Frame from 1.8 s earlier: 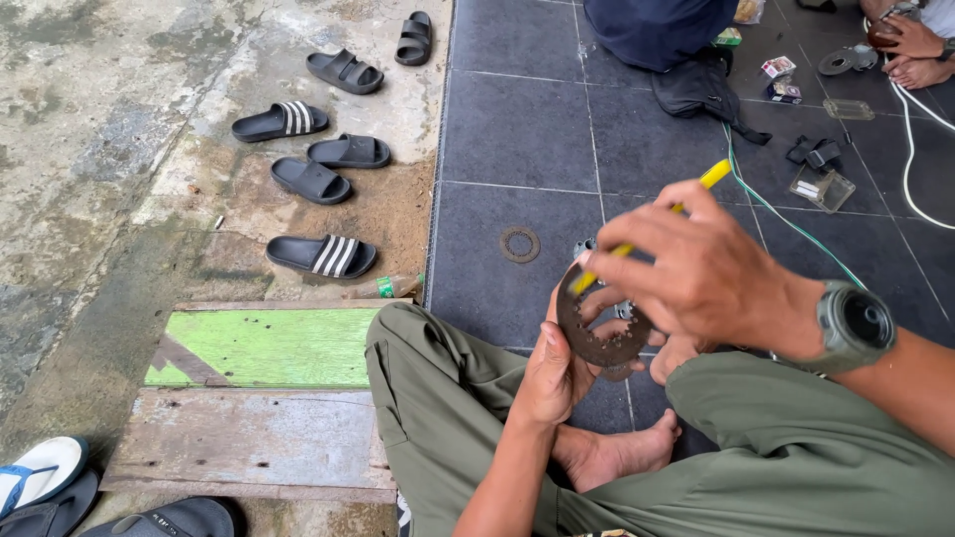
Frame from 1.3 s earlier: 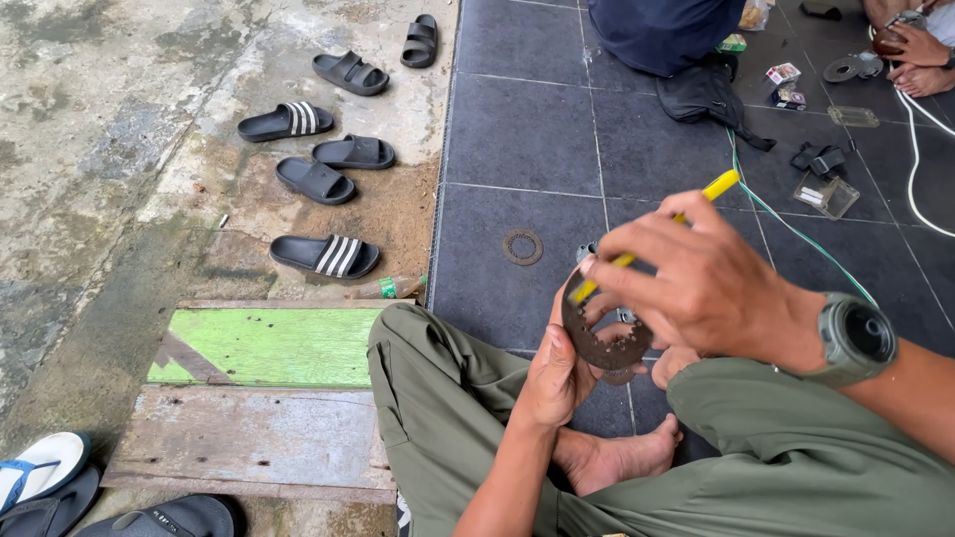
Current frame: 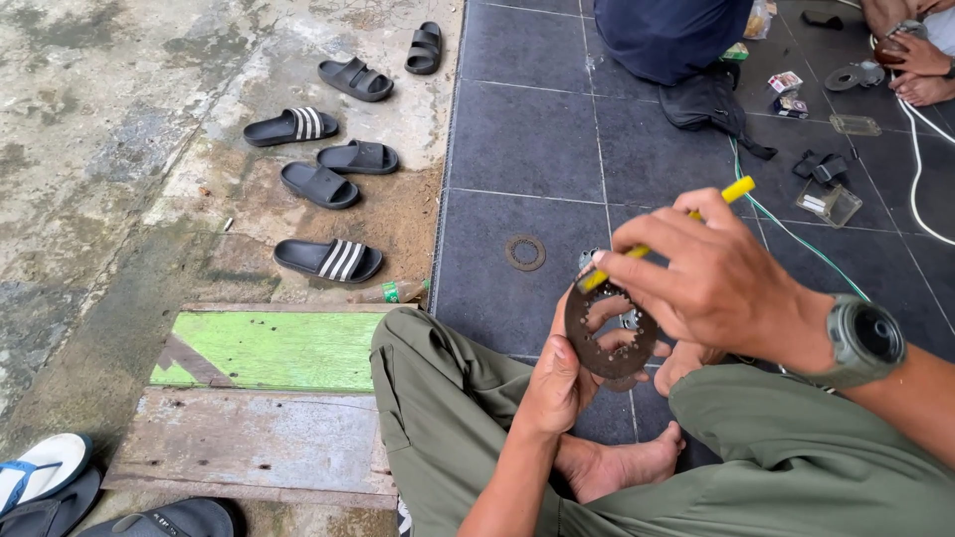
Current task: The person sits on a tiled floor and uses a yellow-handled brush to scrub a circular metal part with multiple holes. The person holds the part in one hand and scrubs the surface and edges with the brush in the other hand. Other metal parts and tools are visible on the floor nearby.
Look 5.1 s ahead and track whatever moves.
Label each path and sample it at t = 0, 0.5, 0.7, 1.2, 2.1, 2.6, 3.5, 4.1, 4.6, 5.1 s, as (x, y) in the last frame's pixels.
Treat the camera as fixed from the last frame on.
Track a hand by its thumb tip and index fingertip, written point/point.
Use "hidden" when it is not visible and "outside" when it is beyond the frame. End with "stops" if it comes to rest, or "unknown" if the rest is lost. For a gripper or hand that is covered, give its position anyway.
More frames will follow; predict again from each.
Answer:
yellow-handled wire brush: (661, 236) (642, 269) (665, 250) (650, 259) (649, 272) (641, 276) (628, 302) (622, 308) (639, 273) (653, 283)
left hand: (560, 340)/(599, 271) (566, 340)/(618, 292) (567, 340)/(602, 277) (560, 339)/(594, 276) (562, 337)/(584, 263) (555, 344)/(570, 262) (564, 340)/(580, 263) (561, 335)/(573, 262) (552, 340)/(569, 262) (563, 340)/(579, 263)
right hand: (613, 268)/(606, 263) (593, 314)/(585, 303) (617, 292)/(603, 276) (599, 309)/(591, 287) (594, 304)/(584, 284) (607, 279)/(598, 269) (595, 318)/(583, 293) (590, 322)/(576, 302) (612, 277)/(594, 258) (602, 304)/(583, 289)

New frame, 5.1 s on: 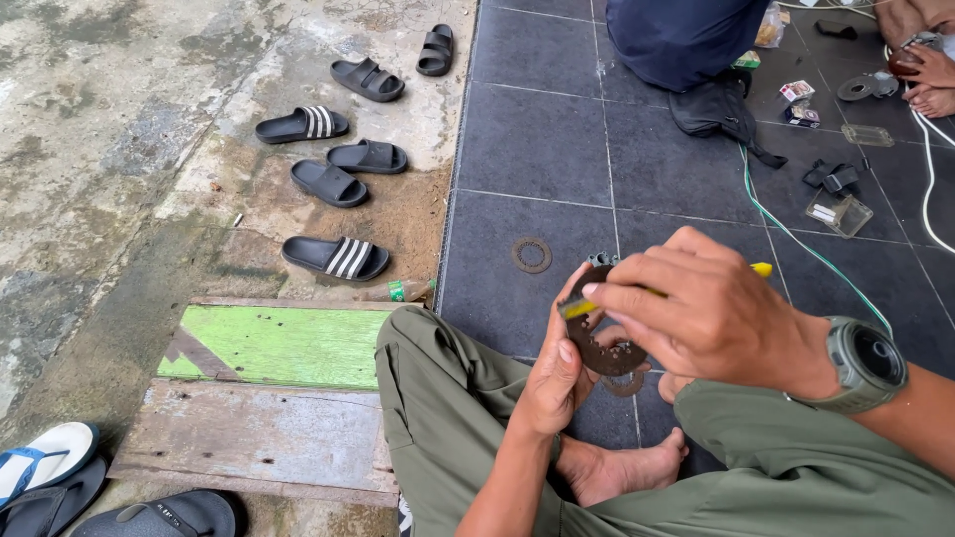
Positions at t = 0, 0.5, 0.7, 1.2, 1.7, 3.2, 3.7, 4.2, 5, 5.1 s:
yellow-handled wire brush: (661, 289) (660, 257) (656, 274) (667, 249) (668, 271) (695, 240) (684, 245) (706, 232) (692, 253) (706, 244)
left hand: (569, 343)/(587, 268) (566, 347)/(587, 269) (571, 346)/(592, 269) (559, 349)/(587, 268) (558, 344)/(588, 271) (544, 339)/(574, 265) (549, 344)/(578, 269) (532, 338)/(570, 264) (556, 351)/(587, 269) (553, 354)/(586, 269)
right hand: (609, 309)/(591, 294) (617, 281)/(611, 280) (601, 311)/(607, 305) (626, 262)/(623, 268) (625, 297)/(612, 295) (648, 258)/(663, 268) (641, 268)/(652, 274) (664, 247)/(672, 251) (644, 272)/(664, 278) (654, 261)/(677, 271)

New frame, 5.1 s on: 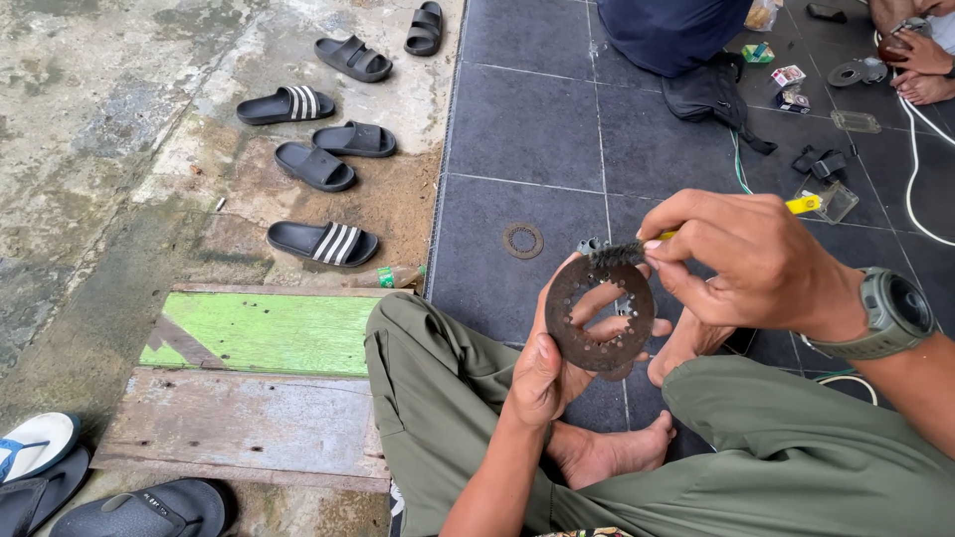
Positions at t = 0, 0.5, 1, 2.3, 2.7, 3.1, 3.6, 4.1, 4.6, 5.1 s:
yellow-handled wire brush: (703, 230) (691, 242) (708, 222) (683, 235) (676, 243) (686, 229) (676, 234) (672, 233) (673, 231) (674, 223)
left hand: (546, 342)/(579, 256) (558, 341)/(583, 262) (547, 337)/(583, 252) (573, 368)/(575, 255) (577, 365)/(586, 259) (577, 368)/(583, 256) (584, 368)/(580, 253) (547, 320)/(572, 256) (537, 339)/(573, 253) (521, 334)/(574, 253)
right hand: (650, 247)/(672, 257) (636, 266)/(660, 272) (667, 230)/(671, 225) (638, 255)/(651, 263) (627, 274)/(645, 280) (640, 260)/(651, 263) (630, 269)/(624, 262) (630, 262)/(623, 261) (633, 262)/(627, 256) (641, 253)/(632, 245)

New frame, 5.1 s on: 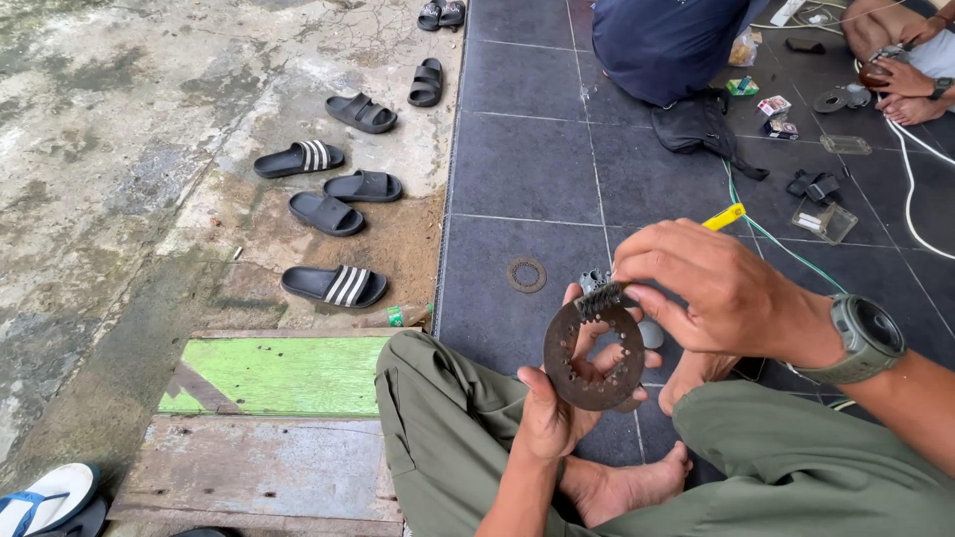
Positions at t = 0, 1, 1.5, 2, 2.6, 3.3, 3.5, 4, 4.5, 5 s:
rusty toothed metal disc: (594, 354) (603, 351) (599, 352) (609, 353) stops
left hand: (525, 370)/(572, 289) (543, 362)/(580, 290) (533, 364)/(578, 290) (556, 370)/(582, 290) (559, 373)/(584, 292) (561, 373)/(584, 293) (559, 372)/(584, 293) (566, 373)/(587, 292) (563, 372)/(586, 290) (557, 373)/(582, 290)

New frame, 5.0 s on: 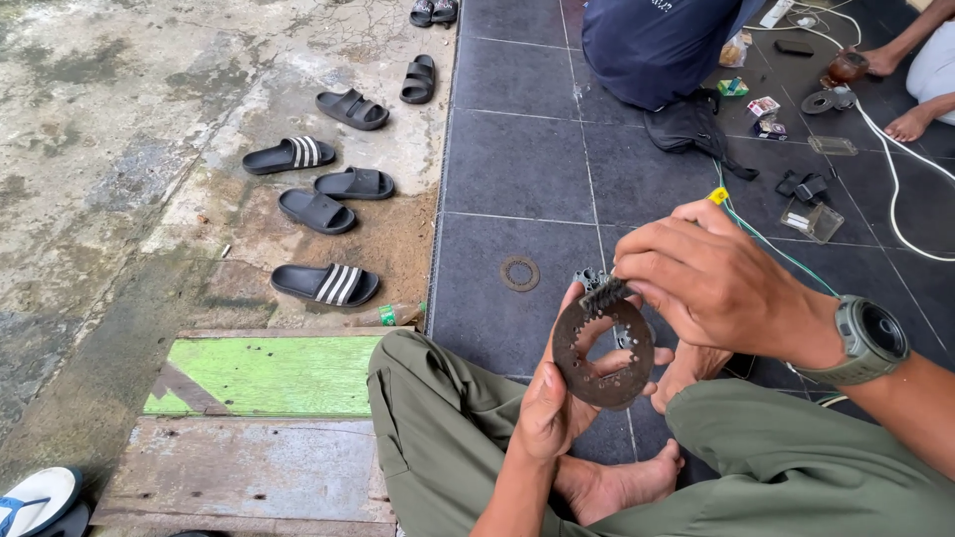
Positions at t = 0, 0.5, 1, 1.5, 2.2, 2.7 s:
yellow-handled wire brush: (654, 249) (644, 267) (652, 256) (658, 248) stops
left hand: (551, 370)/(576, 287) (557, 368)/(585, 290) (552, 362)/(583, 286) (544, 360)/(574, 284) (553, 368)/(583, 286) (556, 367)/(598, 294)
right hand: (633, 279)/(621, 273) (619, 296)/(610, 293) (625, 284)/(614, 280) (635, 277)/(619, 270) (627, 280)/(615, 277) (631, 279)/(618, 278)

